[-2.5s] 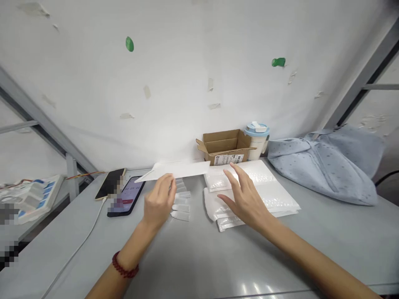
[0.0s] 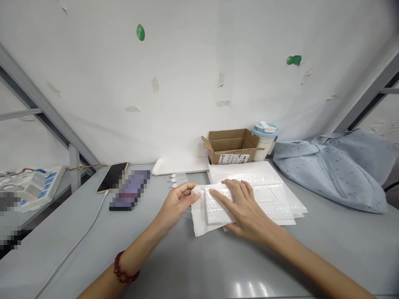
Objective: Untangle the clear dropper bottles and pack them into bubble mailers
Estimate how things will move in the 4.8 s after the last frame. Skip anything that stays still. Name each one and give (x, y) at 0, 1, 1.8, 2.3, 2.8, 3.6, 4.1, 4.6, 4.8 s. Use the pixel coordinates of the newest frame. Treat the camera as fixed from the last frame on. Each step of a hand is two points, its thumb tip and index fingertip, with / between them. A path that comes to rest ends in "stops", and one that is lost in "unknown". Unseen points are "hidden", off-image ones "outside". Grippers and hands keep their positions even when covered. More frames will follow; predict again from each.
white bubble mailer: (240, 206) (242, 199) (241, 199) (242, 196) (242, 196) (242, 199) (236, 203) (236, 201) (239, 200)
clear dropper bottle: (185, 213) (185, 213) (191, 203) hidden hidden hidden hidden hidden hidden
left hand: (201, 191)/(204, 191) (188, 199)/(188, 205) (194, 207)/(194, 207) (181, 202)/(183, 204) (182, 209)/(180, 209) (208, 211)/(215, 226) (209, 218)/(206, 208) (206, 198)/(206, 209) (201, 192)/(199, 211)
right hand: (222, 215)/(211, 191) (230, 204)/(221, 184) (230, 206)/(220, 185) (233, 203)/(223, 183) (233, 203)/(223, 184) (226, 208)/(216, 190) (226, 209)/(215, 194) (225, 212)/(212, 205) (229, 208)/(215, 204)

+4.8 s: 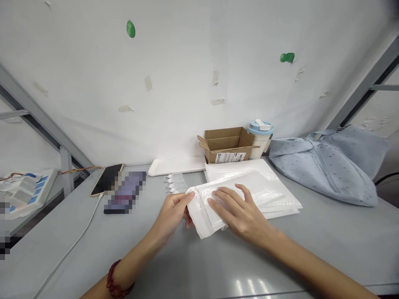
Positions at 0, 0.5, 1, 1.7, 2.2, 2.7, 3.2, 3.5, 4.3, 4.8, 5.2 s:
white bubble mailer: (233, 199) (249, 197) (246, 169) (239, 165) stops
white bubble mailer: (177, 166) (177, 166) (177, 166) (177, 165) (173, 160) (174, 166) (214, 177) (211, 180) (240, 197) (243, 190) (244, 190)
left hand: (197, 192)/(196, 212) (205, 216)/(216, 203) (212, 175)/(208, 185) (185, 171)/(186, 170) (182, 160)/(184, 161) (182, 185)/(187, 180) (182, 183)/(181, 173) (180, 177)/(181, 172) (199, 199)/(196, 208) (171, 198)/(172, 198) (172, 201)/(172, 204)
right hand: (225, 207)/(212, 203) (227, 209)/(215, 206) (228, 193)/(224, 187) (246, 178)/(235, 172) (242, 177)/(236, 173) (227, 192)/(225, 178) (236, 190)/(221, 177) (237, 194)/(219, 179) (224, 204)/(215, 187) (228, 194)/(221, 181) (228, 195)/(220, 182)

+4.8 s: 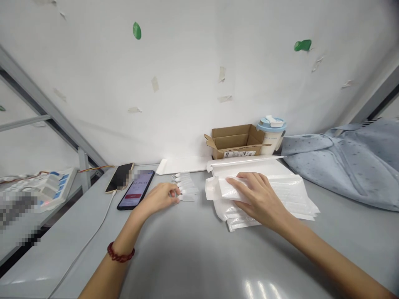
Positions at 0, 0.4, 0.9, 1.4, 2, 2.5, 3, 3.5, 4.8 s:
white bubble mailer: (252, 190) (254, 191) (252, 191) (253, 193) (253, 193) (252, 193) (253, 200) (249, 199) (257, 181)
clear dropper bottle: (189, 191) (189, 192) (192, 182) hidden hidden hidden hidden hidden hidden
clear dropper bottle: (188, 199) (188, 199) (188, 199) (191, 197) (195, 196) (197, 188) hidden hidden hidden
left hand: (179, 197)/(180, 197) (180, 200)/(179, 203) (183, 182)/(180, 189) (203, 196)/(209, 195) (188, 199)/(184, 206) (187, 187)/(186, 193) (212, 203)/(219, 208) (207, 194)/(202, 198) (215, 180)/(216, 186)
right hand: (236, 194)/(229, 181) (236, 196)/(228, 182) (236, 197)/(228, 180) (235, 200)/(226, 184) (236, 198)/(227, 182) (235, 199)/(227, 184) (231, 207)/(221, 193) (235, 203)/(223, 188) (234, 191)/(234, 186)

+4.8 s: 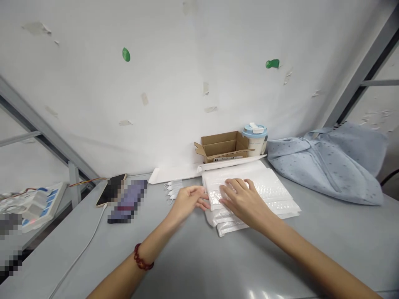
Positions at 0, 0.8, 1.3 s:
white bubble mailer: (176, 174) (177, 172) (172, 162)
left hand: (204, 187)/(206, 192) (162, 177)/(163, 180) (145, 171)/(147, 171)

